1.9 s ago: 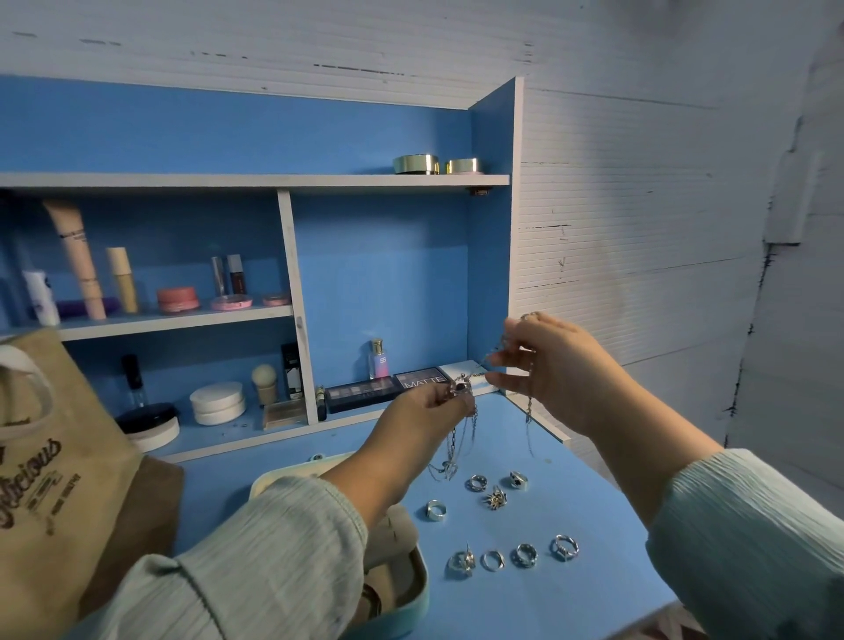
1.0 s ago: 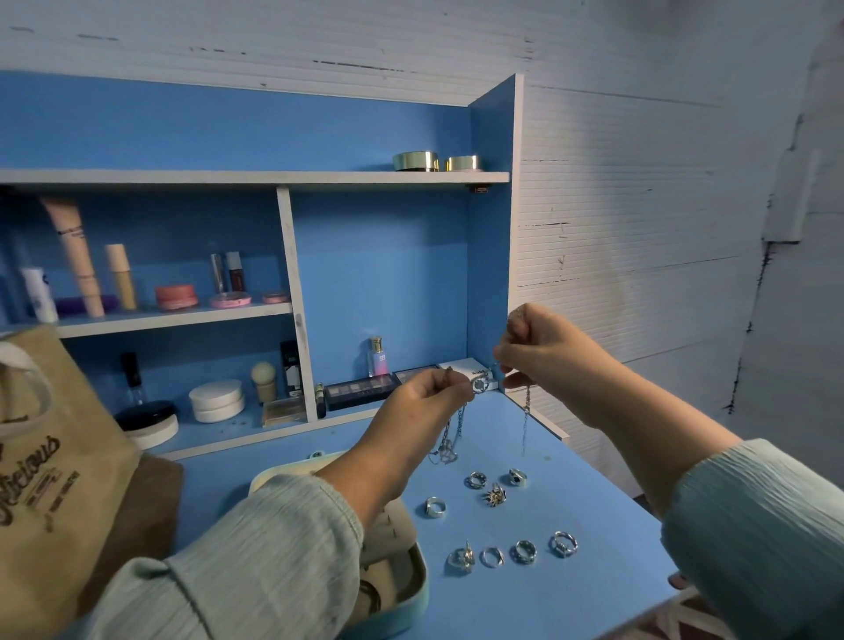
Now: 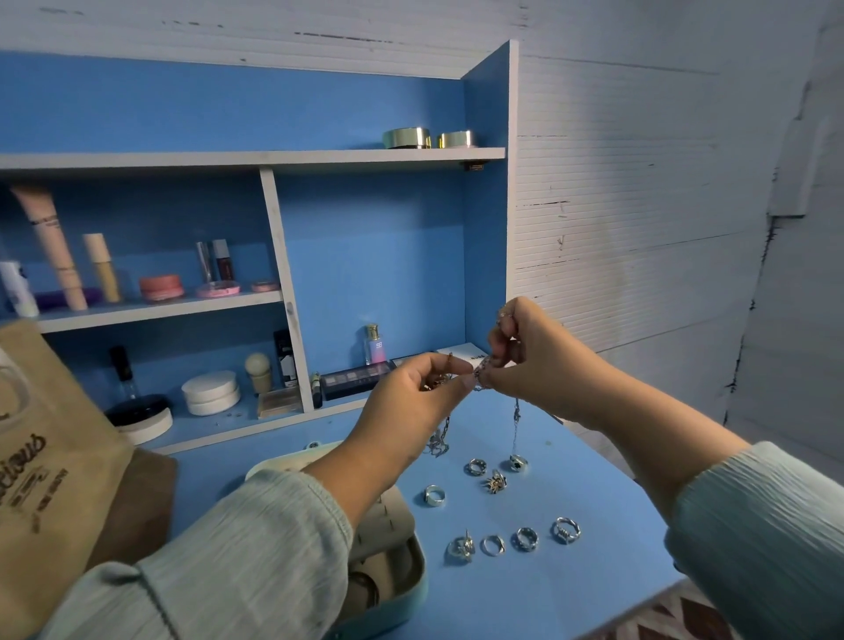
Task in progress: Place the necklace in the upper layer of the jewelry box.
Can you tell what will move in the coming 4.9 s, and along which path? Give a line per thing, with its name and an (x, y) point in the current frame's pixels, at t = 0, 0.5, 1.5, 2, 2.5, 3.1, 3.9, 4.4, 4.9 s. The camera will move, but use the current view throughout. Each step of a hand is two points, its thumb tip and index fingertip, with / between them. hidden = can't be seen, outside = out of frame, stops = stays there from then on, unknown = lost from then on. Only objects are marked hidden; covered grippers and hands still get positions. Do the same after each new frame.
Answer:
silver chain necklace with round eye pendant: (483, 375) (484, 380) (480, 383) (529, 407) (552, 414) (543, 430) (496, 378) (463, 386) (426, 389)
thin silver necklace with openwork pendant: (439, 430) (445, 423) (453, 427) (438, 448) (458, 452) (495, 463) (483, 498) stops
left hand: (478, 369)/(478, 367) (471, 369)/(471, 374) (463, 375)/(470, 381) (445, 371)/(454, 385) (487, 371)/(495, 388) (501, 392)/(508, 413) (472, 315)/(494, 326) (455, 312)/(484, 336) (398, 282)/(439, 297)
right hand: (478, 372)/(500, 339) (470, 379)/(496, 344) (470, 394)/(501, 367) (497, 368)/(525, 353) (511, 357)/(547, 364) (519, 385)/(552, 389) (495, 316)/(493, 349) (478, 295)/(489, 336) (450, 309)/(470, 359)

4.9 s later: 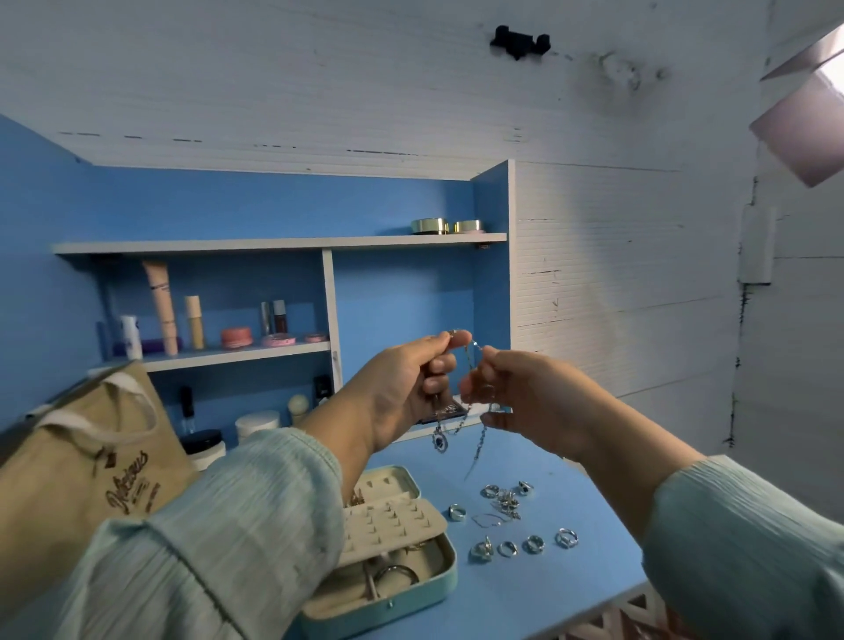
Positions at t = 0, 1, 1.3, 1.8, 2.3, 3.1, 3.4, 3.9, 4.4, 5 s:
silver chain necklace with round eye pendant: (464, 402) (428, 399) (426, 402) (394, 399) (363, 431) (377, 491) (374, 498) (374, 506) (376, 506) (365, 508)
left hand: (445, 334)/(472, 343) (393, 360)/(412, 367) (398, 388)/(411, 390) (395, 423)/(406, 414) (367, 399)/(374, 408) (366, 463)/(368, 465) (365, 467)/(364, 467) (363, 475)/(364, 472) (366, 478)/(370, 479) (365, 462)/(373, 471)
right hand: (478, 351)/(493, 381) (445, 377)/(436, 381) (438, 366)/(434, 370) (392, 355)/(376, 354) (360, 383)/(347, 382) (385, 470)/(378, 468) (379, 466)/(370, 469) (377, 471)/(374, 477) (378, 480)/(382, 480) (384, 490)/(369, 506)

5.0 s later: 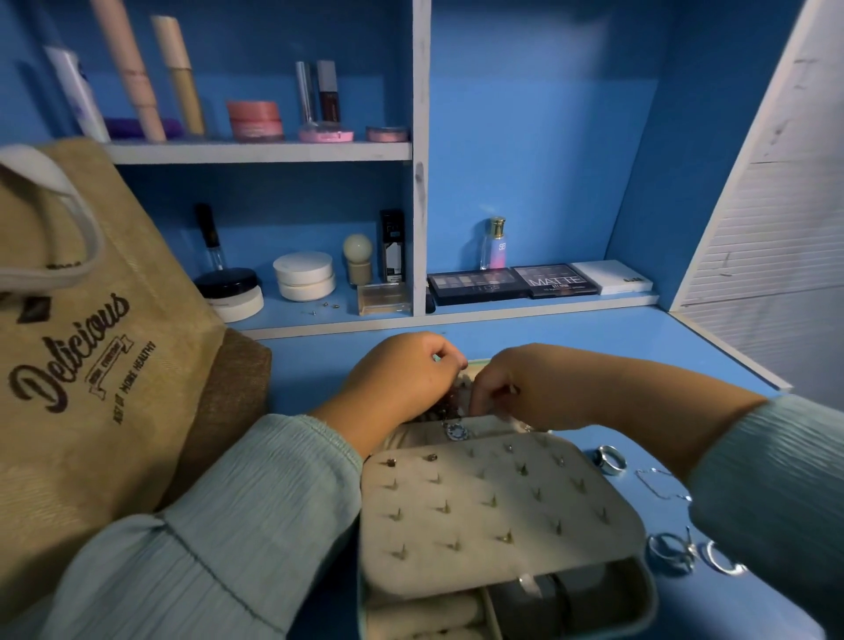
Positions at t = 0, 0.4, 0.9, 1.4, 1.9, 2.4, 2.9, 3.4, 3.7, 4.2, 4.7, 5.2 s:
silver chain necklace with round eye pendant: (458, 422) (457, 422) (466, 418) (474, 398) (475, 402) (474, 404) hidden hidden hidden hidden hidden hidden
left hand: (459, 351)/(471, 368) (460, 352)/(477, 372) (446, 325)/(474, 354) (441, 313)/(479, 359) (442, 309)/(480, 357) (458, 309)/(487, 363) (477, 351)/(458, 394) (479, 387)/(475, 403) (487, 409)/(502, 414) (491, 422)/(489, 408) (482, 410)/(478, 415) (483, 417)/(483, 419)
right hand: (489, 402)/(466, 426) (499, 390)/(476, 410) (468, 422)/(434, 428) (484, 387)/(478, 395) (480, 397)/(495, 406) (503, 382)/(481, 408) (511, 383)/(484, 415) (515, 389)/(489, 405) (518, 411)/(506, 405) (491, 384)/(489, 386) (508, 396)/(487, 425) (522, 375)/(491, 397)

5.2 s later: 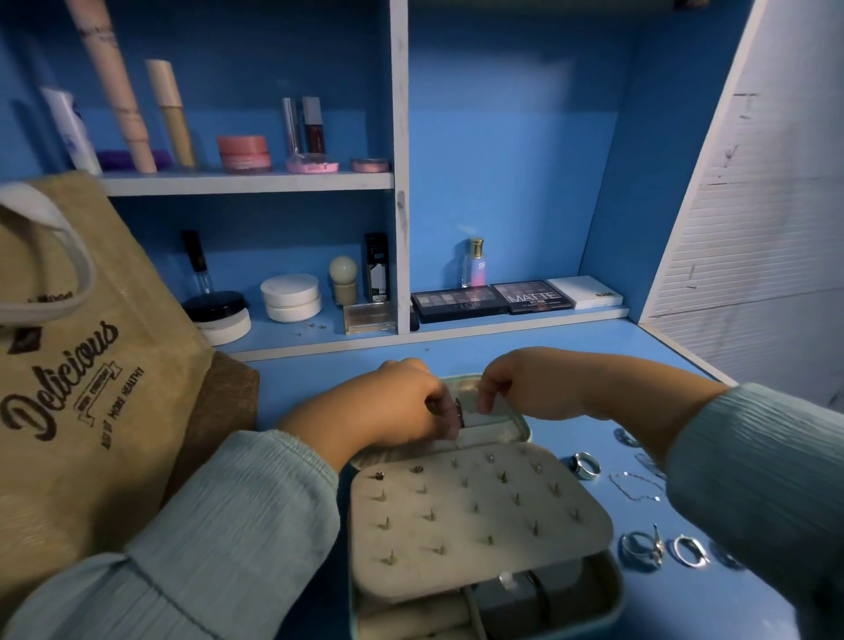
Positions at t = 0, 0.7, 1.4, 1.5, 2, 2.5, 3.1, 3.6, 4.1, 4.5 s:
thin silver necklace with openwork pendant: (640, 486) (640, 486) (642, 461) (654, 459) (669, 392) (672, 377) (719, 374) (755, 405) (676, 588) outside
left hand: (466, 430)/(466, 432) (630, 451)/(626, 448) (653, 437)/(645, 441) (676, 414)/(677, 416) (679, 280)/(692, 262) (684, 193)/(737, 151) (770, 89)/outside (553, 173)/(620, 54) (507, 499)/(574, 420) outside/(798, 604)
right hand: (501, 388)/(473, 410) (704, 464)/(692, 457) (688, 463)/(688, 457) (682, 442)/(674, 426) (680, 392)/(685, 395) (693, 343)/(707, 345) (795, 288)/(783, 316) outside outside outside

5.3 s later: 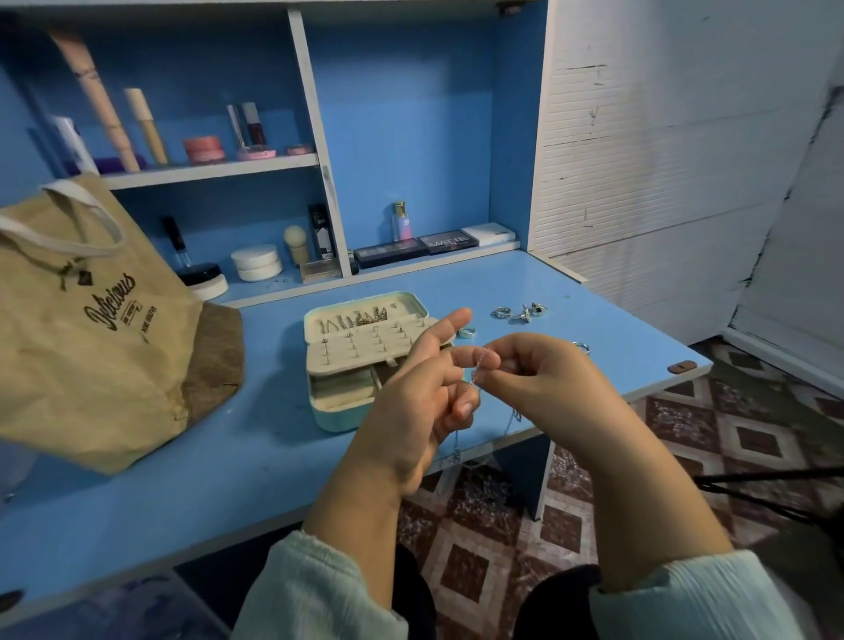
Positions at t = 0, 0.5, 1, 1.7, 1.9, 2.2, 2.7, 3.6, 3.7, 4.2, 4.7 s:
thin silver necklace with openwork pendant: (480, 420) (476, 392) (463, 403) (423, 259) (401, 250) (387, 262) (384, 267) (394, 301) (397, 302) (407, 317) (405, 317)
left hand: (462, 372)/(487, 310) (470, 376)/(480, 333) (455, 353)/(478, 384) (399, 207)/(412, 219) (403, 205)/(407, 218) (406, 219)/(413, 229) (392, 228)/(387, 217) (391, 288)/(391, 284) (391, 289)/(392, 286) (387, 302)/(386, 302) (379, 297)/(382, 306)
right hand: (468, 361)/(470, 371) (517, 330)/(507, 336) (493, 346)/(488, 349) (430, 272)/(434, 294) (408, 269)/(426, 285) (401, 262)/(402, 256) (399, 254)/(400, 263) (409, 290)/(389, 297) (405, 289)/(388, 297) (401, 294)/(405, 303) (404, 292)/(409, 300)

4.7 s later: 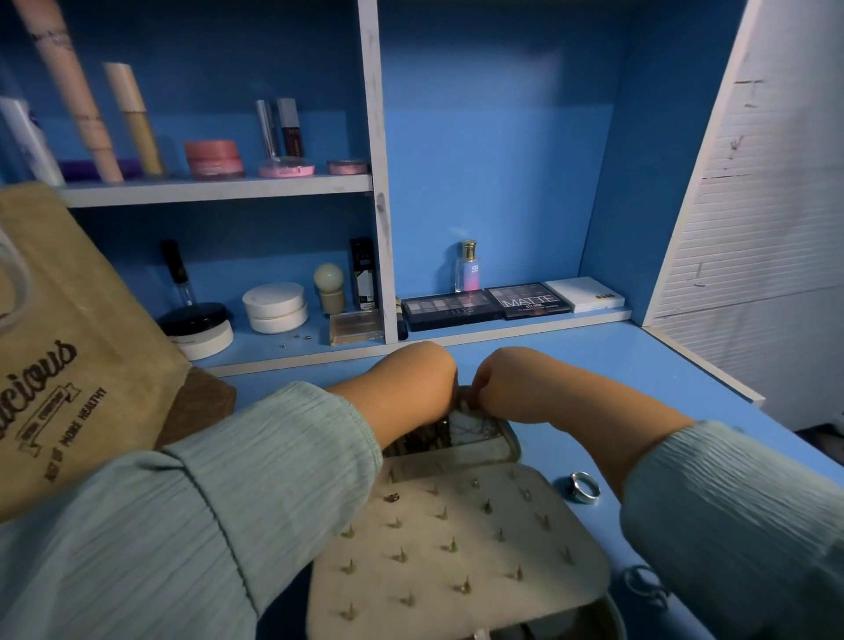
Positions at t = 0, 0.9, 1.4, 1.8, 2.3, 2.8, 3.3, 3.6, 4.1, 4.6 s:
mint green jewelry box with hinged earring panel: (456, 546) (456, 546) (456, 546) (456, 546) (456, 546) (456, 546) (456, 558) (454, 541) (438, 496) (445, 507)
left hand: (436, 387)/(437, 396) (463, 408)/(486, 396) (458, 434)/(467, 421) (461, 437)/(460, 428) (459, 439)/(458, 434) (388, 459)/(416, 458) (315, 529)/(364, 476) (319, 486)/(326, 483) (325, 440)/(325, 455) (329, 441)/(330, 443)
right hand: (476, 391)/(479, 397) (506, 407)/(481, 417) (514, 407)/(489, 423) (500, 417)/(476, 435) (495, 420)/(476, 429) (541, 441)/(481, 453) (571, 516)/(500, 492) (557, 438)/(539, 443) (509, 384)/(493, 389) (488, 394)/(482, 399)

